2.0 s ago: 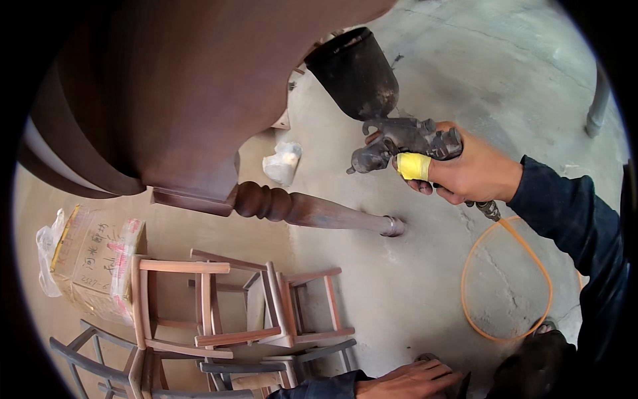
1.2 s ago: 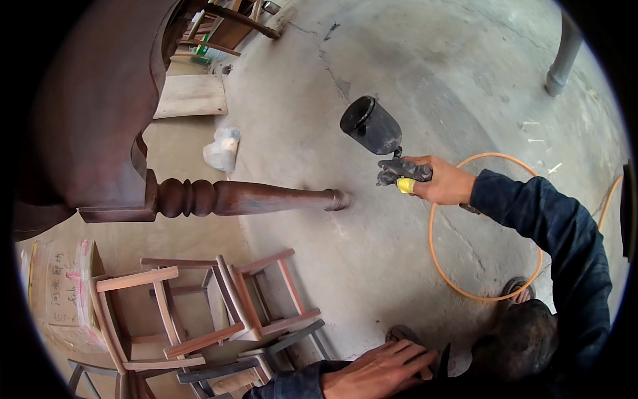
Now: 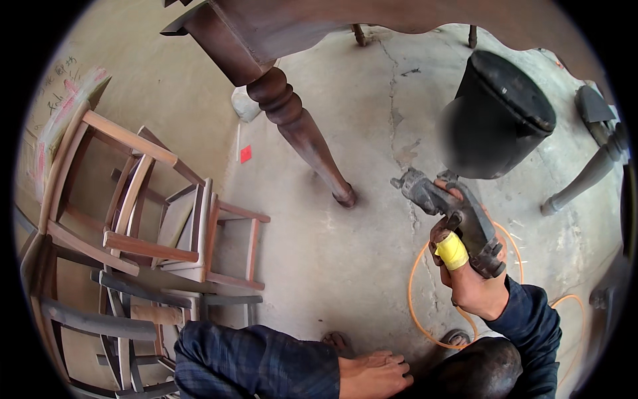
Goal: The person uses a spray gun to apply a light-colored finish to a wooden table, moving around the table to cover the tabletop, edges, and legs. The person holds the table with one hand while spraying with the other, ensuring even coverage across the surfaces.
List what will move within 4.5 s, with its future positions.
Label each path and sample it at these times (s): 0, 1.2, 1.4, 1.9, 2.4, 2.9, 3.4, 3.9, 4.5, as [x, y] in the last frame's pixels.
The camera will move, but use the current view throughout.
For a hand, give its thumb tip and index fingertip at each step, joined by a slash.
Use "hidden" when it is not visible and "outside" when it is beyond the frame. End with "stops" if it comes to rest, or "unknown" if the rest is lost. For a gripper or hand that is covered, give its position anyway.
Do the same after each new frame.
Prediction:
black spray gun with paint cup: [469, 170] [407, 225] [404, 221] [438, 180] [398, 181] [369, 234] [363, 236] [325, 195] [313, 223]
left hand: [388, 389]/[401, 380] [391, 389]/[399, 384] [392, 393]/[398, 387] outside outside [329, 398]/[331, 385] [325, 392]/[330, 374] outside/[329, 388] outside/[317, 389]
right hand: [435, 242]/[438, 200] [402, 260]/[398, 239] [398, 263]/[394, 240] [392, 262]/[397, 215] [350, 268]/[359, 214] [352, 271]/[353, 245] [342, 273]/[345, 248] [296, 264]/[312, 212] [298, 275]/[295, 232]

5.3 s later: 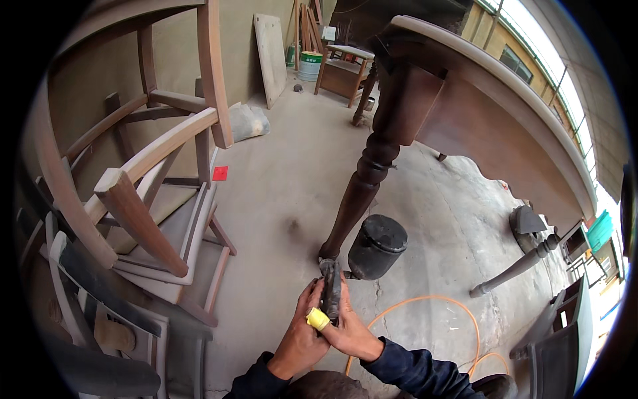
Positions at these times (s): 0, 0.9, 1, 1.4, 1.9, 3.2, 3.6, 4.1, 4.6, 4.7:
black spray gun with paint cup: [359, 267] [315, 152] [314, 154] [303, 160] [280, 180] [292, 267] [288, 278] [276, 248] [269, 208] [279, 226]
left hand: [335, 324]/[325, 279] [299, 179]/[299, 183] [300, 177]/[300, 179] [298, 178]/[300, 180] [270, 196]/[277, 196] [280, 278]/[281, 285] [279, 288]/[279, 294] [273, 262]/[272, 264] [268, 229]/[268, 222] [276, 242]/[276, 238]
right hand: [317, 317]/[338, 268] [415, 364]/[404, 352] [417, 364]/[405, 353] [420, 368]/[407, 357] [422, 369]/[407, 358] [425, 368]/[411, 357] [423, 367]/[411, 356] [419, 367]/[404, 356] [414, 368]/[400, 357] [412, 368]/[398, 357]

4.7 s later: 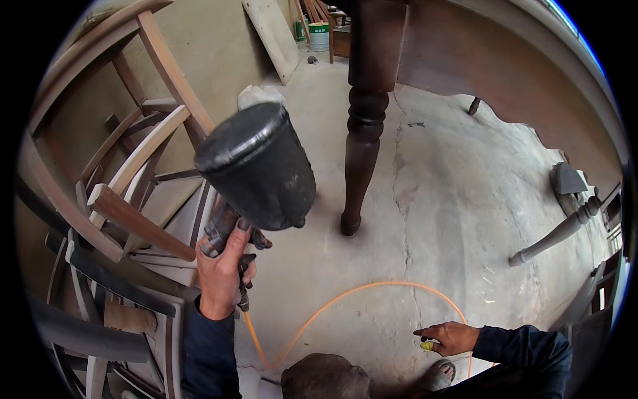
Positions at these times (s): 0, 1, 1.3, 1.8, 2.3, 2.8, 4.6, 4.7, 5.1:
black spray gun with paint cup: [247, 204] [475, 212] [480, 235] [543, 245] [613, 249] [595, 290] hidden [616, 281] [601, 283]
left hand: [242, 221]/[250, 216] [459, 261]/[433, 233] [472, 287]/[442, 251] unknown
right hand: [430, 347]/[417, 333] [408, 325]/[442, 245] [426, 321]/[442, 263] [524, 294]/[530, 274] [595, 278]/[608, 263] [579, 312]/[588, 289] [607, 289]/[602, 282] [608, 287]/[604, 279] [592, 292]/[582, 288]

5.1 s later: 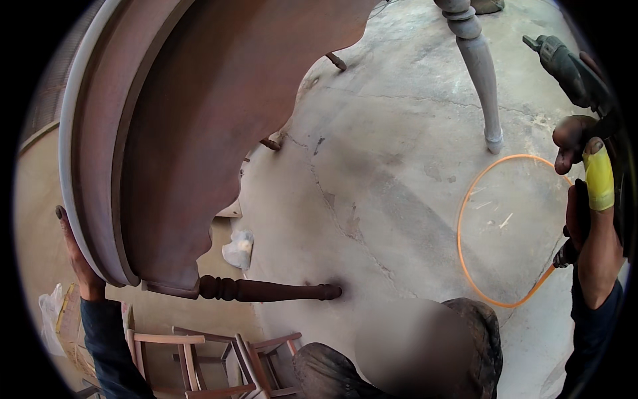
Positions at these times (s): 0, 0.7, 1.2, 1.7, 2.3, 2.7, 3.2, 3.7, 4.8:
black spray gun with paint cup: [593, 85] hidden hidden hidden [538, 115] hidden [498, 172] [256, 289] [243, 377]
left hand: [66, 229]/[65, 205] [71, 223]/[97, 203] [76, 222]/[105, 208] [75, 222]/[105, 206] [73, 220]/[100, 201] [71, 225]/[92, 204] [81, 222]/[76, 195] [81, 203]/[98, 176] [71, 231]/[102, 199]
right hand: [592, 150]/[569, 144] [582, 161]/[558, 63] [598, 207]/[576, 99] [611, 134]/[580, 66] [466, 207]/[455, 137] [571, 120]/[550, 87] [342, 321]/[407, 125] [238, 355]/[267, 234] [245, 391]/[304, 314]

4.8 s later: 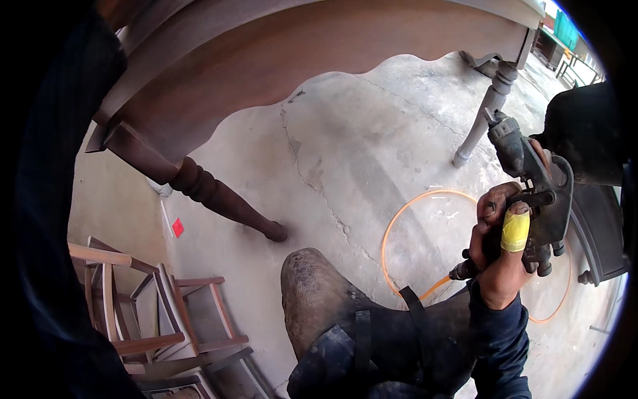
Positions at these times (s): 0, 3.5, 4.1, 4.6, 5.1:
black spray gun with paint cup: [543, 165] [522, 177] [347, 219] [498, 168] [559, 137]
right hand: [520, 195]/[512, 160] [481, 218]/[489, 159] [314, 315]/[316, 294] [455, 230]/[464, 212] [537, 155]/[544, 132]

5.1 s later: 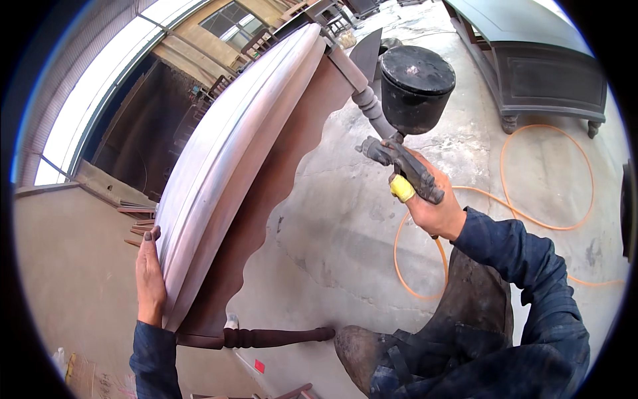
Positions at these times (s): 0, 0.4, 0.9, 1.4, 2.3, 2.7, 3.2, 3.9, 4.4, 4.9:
black spray gun with paint cup: [404, 140] [407, 117] [341, 261] [293, 335] [386, 176] [416, 111] [414, 122] [419, 127] [428, 124] [433, 101]
left hand: [145, 237]/[156, 230] [142, 238]/[154, 231] [148, 231]/[159, 226] [152, 222]/[159, 216] [145, 240]/[155, 230] [138, 244]/[154, 239] [139, 252]/[154, 248] [136, 255]/[152, 250] stops
right hand: [393, 186]/[389, 154] [395, 157]/[391, 123] [341, 310]/[334, 292] [313, 375]/[295, 360] [380, 226]/[375, 200] [410, 151]/[402, 119] [418, 167]/[407, 137] [419, 171]/[411, 149] [428, 159]/[419, 136] [433, 134]/[424, 111]

